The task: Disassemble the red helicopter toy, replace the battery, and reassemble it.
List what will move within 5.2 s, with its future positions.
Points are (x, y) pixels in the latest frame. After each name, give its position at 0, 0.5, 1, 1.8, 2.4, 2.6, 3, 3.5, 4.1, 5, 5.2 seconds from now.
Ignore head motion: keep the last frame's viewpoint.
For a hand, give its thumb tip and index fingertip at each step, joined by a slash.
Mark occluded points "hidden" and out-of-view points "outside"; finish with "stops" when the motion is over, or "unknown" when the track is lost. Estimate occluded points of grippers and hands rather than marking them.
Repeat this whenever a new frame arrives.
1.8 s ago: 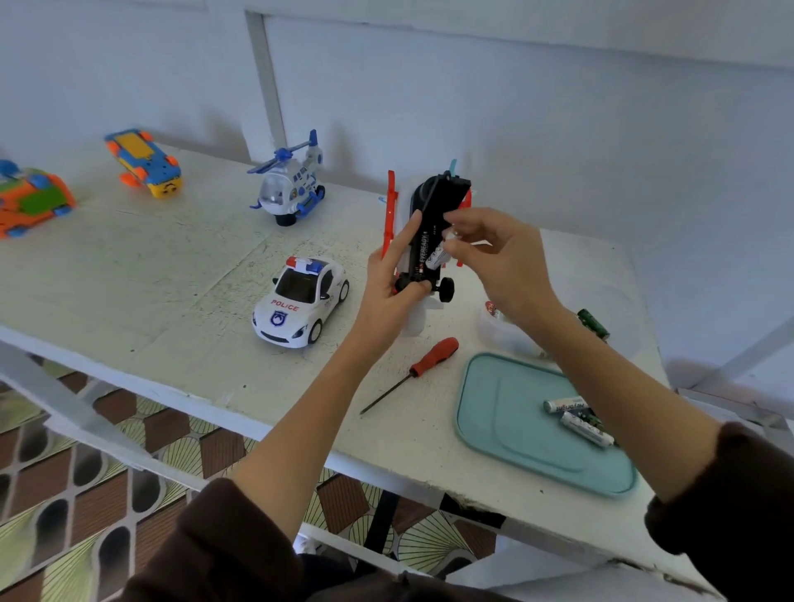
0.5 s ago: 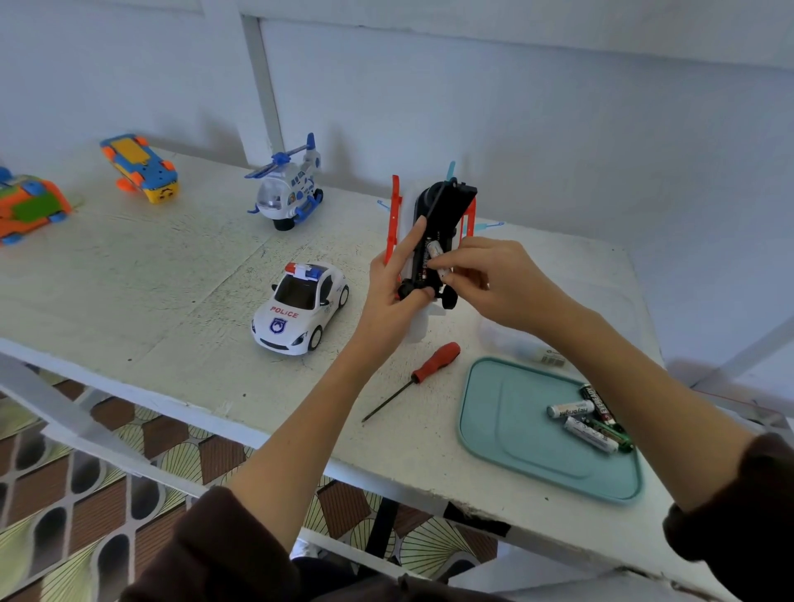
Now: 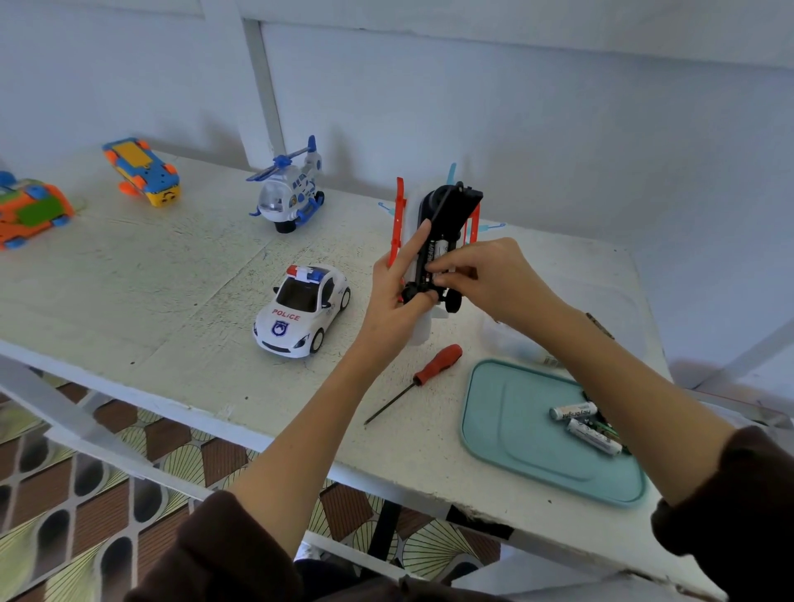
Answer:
white AA battery: (573, 411) (573, 411) (573, 411) (534, 371) (498, 268) (488, 252) (441, 249) (433, 252) (437, 253) hidden hidden
left hand: (432, 291)/(425, 221) (436, 296)/(435, 226) (435, 292)/(431, 222) (440, 295)/(439, 225) (434, 290)/(426, 216) (433, 290)/(423, 216) (429, 291)/(420, 217) (430, 292)/(423, 217) (428, 288)/(427, 219) (435, 284)/(422, 218) (440, 273)/(419, 216)
right hand: (437, 272)/(427, 262) (442, 269)/(428, 261) (537, 373)/(531, 370) (528, 362)/(521, 369) (498, 270)/(491, 267) (486, 255)/(476, 234) (441, 244)/(464, 230) (435, 248)/(439, 239) (435, 256)/(433, 260) (447, 249)/(443, 229) (443, 261)/(437, 248)

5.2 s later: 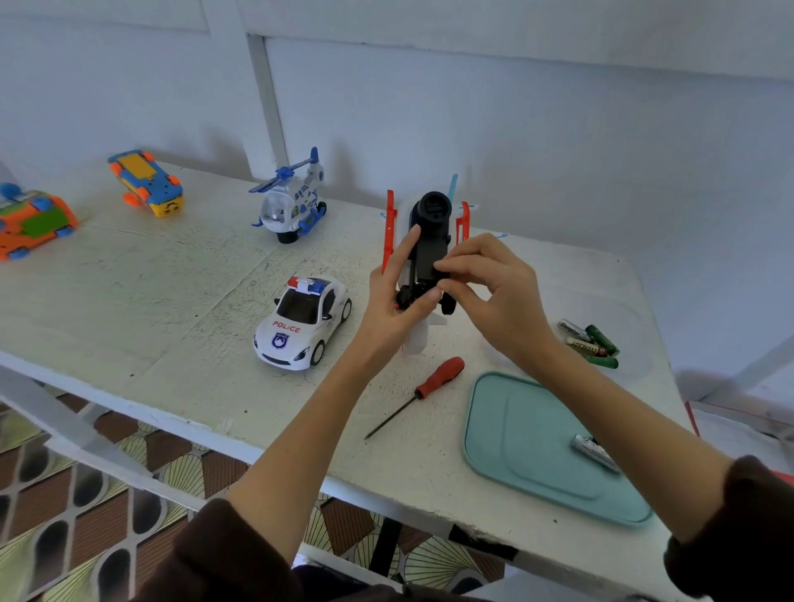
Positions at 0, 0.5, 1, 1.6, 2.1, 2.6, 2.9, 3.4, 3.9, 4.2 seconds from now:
red and white toy helicopter: (428, 251) (423, 250) (415, 249) (411, 251) (405, 255) (410, 258) stops
red-handled screwdriver: (419, 393) (419, 393) (419, 393) (419, 393) (419, 395) (440, 382) (469, 318) (489, 326) stops
left hand: (442, 285)/(420, 228) (420, 284)/(410, 228) (429, 285)/(398, 221) (432, 295)/(396, 227) (426, 296)/(383, 235) (431, 304)/(392, 238) (434, 308)/(404, 234) stops
right hand: (445, 274)/(438, 260) (442, 279)/(432, 270) (436, 290)/(426, 282) (436, 297)/(437, 270) (440, 391)/(422, 363) (448, 393)/(439, 382) (477, 324)/(471, 316) (499, 324)/(496, 327) stops

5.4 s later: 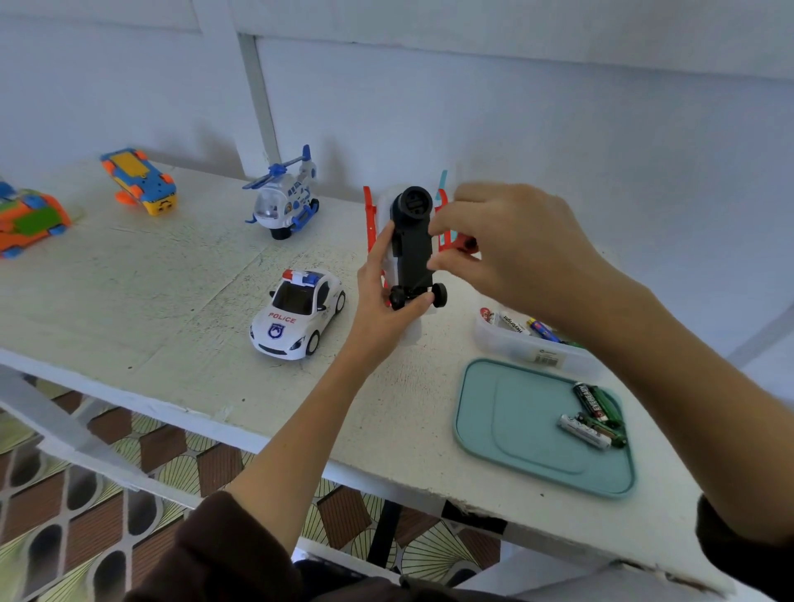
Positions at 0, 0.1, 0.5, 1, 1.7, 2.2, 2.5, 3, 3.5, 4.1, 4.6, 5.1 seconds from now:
red and white toy helicopter: (411, 248) (408, 247) (414, 250) (408, 248) (413, 249) (418, 248) (415, 247) (411, 221) (341, 175) (330, 194) (260, 142) (145, 166)
red-handled screwdriver: (454, 252) (449, 265) (454, 267) (450, 256) (437, 255) (457, 250) (454, 249) (497, 257) (430, 344) (413, 376) (413, 376) hidden
left hand: (435, 292)/(399, 223) (432, 290)/(395, 220) (436, 295)/(399, 224) (428, 294)/(393, 227) (434, 294)/(398, 227) (438, 292)/(407, 223) (439, 291)/(404, 222) (430, 273)/(396, 201) (360, 226)/(320, 150) (349, 243)/(310, 169) (278, 200)/(171, 102) (141, 204)/(112, 147)
right hand: (423, 239)/(429, 229) (423, 236)/(440, 207) (434, 228)/(446, 220) (465, 230)/(464, 217) (434, 245)/(423, 209) (439, 235)/(445, 219) (455, 230)/(451, 193) (496, 249)/(494, 247) (431, 337)/(422, 335) (409, 340)/(387, 334) (259, 118)/(274, 70) (129, 139)/(156, 111)

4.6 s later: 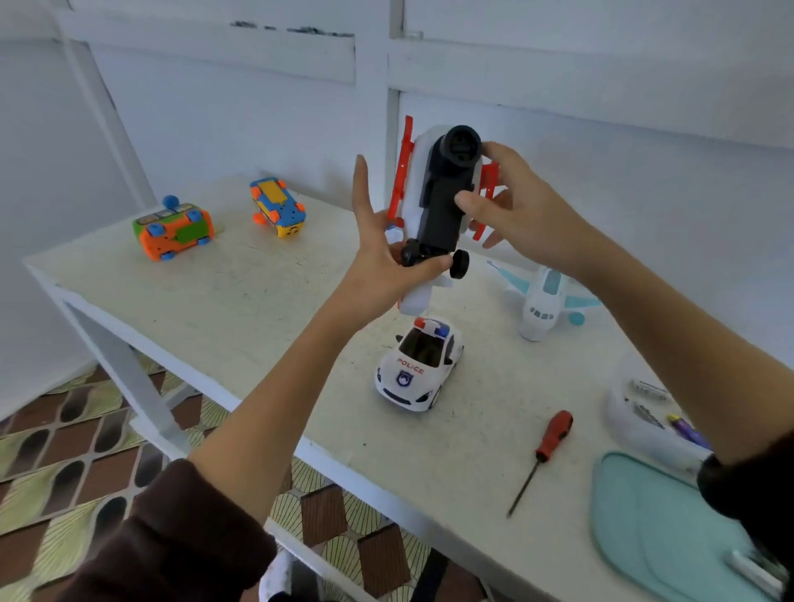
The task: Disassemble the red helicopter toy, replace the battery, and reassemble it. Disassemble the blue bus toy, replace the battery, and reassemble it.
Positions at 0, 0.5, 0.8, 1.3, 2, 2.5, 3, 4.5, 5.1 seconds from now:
red and white toy helicopter: (440, 202) (309, 204) (308, 213) (287, 253) (259, 267) stops
blue and yellow toy bus: (278, 206) (278, 206) (278, 206) (278, 206) (278, 206) (278, 206) (277, 205) (473, 176) (539, 346)
left hand: (449, 259)/(372, 160) (295, 235)/(283, 183) (285, 241)/(281, 197) (272, 256)/(284, 225) (229, 269)/(249, 238) (217, 258)/(243, 238) (263, 212)/(247, 178) (458, 193)/(447, 95) (551, 383)/(550, 292)
right hand: (457, 185)/(470, 139) (303, 179)/(326, 156) (299, 226)/(318, 191) (266, 248)/(306, 225) (231, 281)/(277, 246) (263, 256)/(280, 249) (292, 192)/(294, 180) (466, 148)/(475, 99) (570, 331)/(574, 276)

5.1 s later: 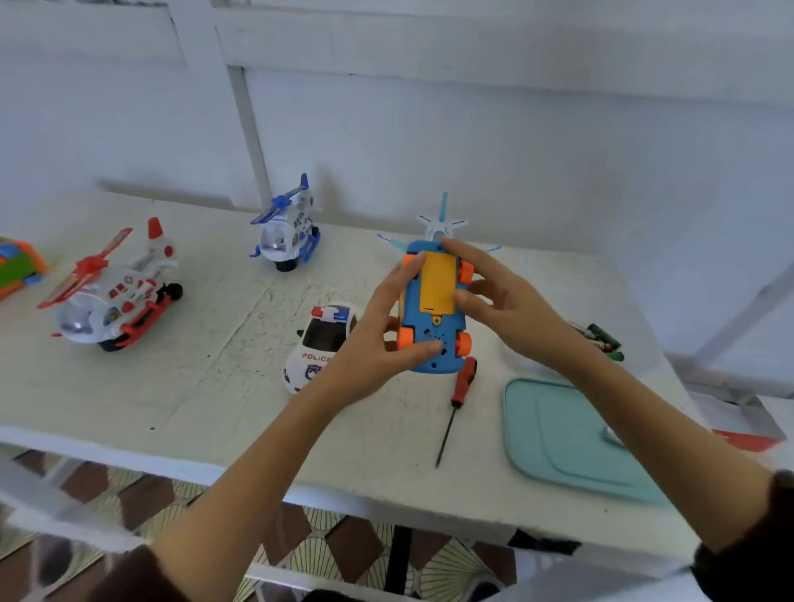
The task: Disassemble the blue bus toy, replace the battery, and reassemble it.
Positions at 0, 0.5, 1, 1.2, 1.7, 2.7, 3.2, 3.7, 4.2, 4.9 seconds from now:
blue and yellow toy bus: (433, 307) (419, 339) (416, 337) (422, 338) (426, 353) stops
red-handled screwdriver: (457, 403) (456, 406) (488, 383) (502, 375) (510, 390) (511, 387) (510, 380) stops
left hand: (445, 338)/(424, 255) (438, 375)/(415, 288) (436, 370)/(417, 293) (437, 372)/(427, 295) (438, 386)/(432, 310) (437, 385)/(437, 317) (436, 384)/(434, 321) (437, 385)/(434, 323) (433, 394)/(436, 325) (432, 391)/(426, 318)
right hand: (449, 287)/(443, 235) (467, 399)/(439, 376) (491, 393)/(486, 383) (504, 388)/(510, 385) (509, 396)/(520, 400) (512, 394)/(521, 397) (505, 379)/(517, 389) (512, 384)/(513, 367) (509, 355)/(513, 348) (508, 387)/(508, 343)

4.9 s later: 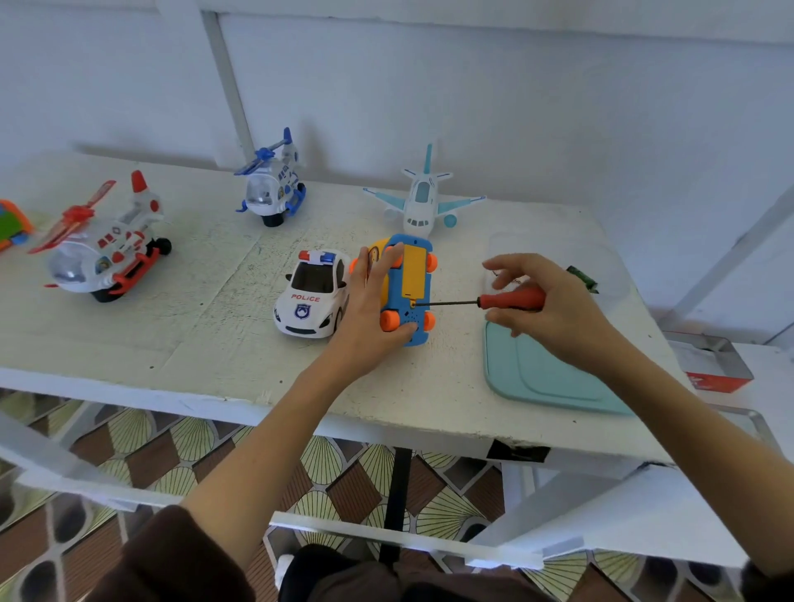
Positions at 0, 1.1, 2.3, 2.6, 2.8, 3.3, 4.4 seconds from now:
red-handled screwdriver: (483, 302) (483, 299) (490, 308) (484, 311) (479, 319) (457, 316) (455, 306)
left hand: (415, 321)/(407, 250) (418, 320)/(411, 253) (422, 309)/(393, 238) (426, 308)/(393, 239) (427, 309)/(393, 238) (424, 306)/(384, 246) (423, 301)/(394, 247)
right hand: (484, 309)/(484, 268) (486, 301)/(481, 284) (488, 311)/(480, 301) (481, 315)/(472, 303) (472, 323)/(459, 308) (460, 325)/(444, 308) (460, 318)/(447, 301)

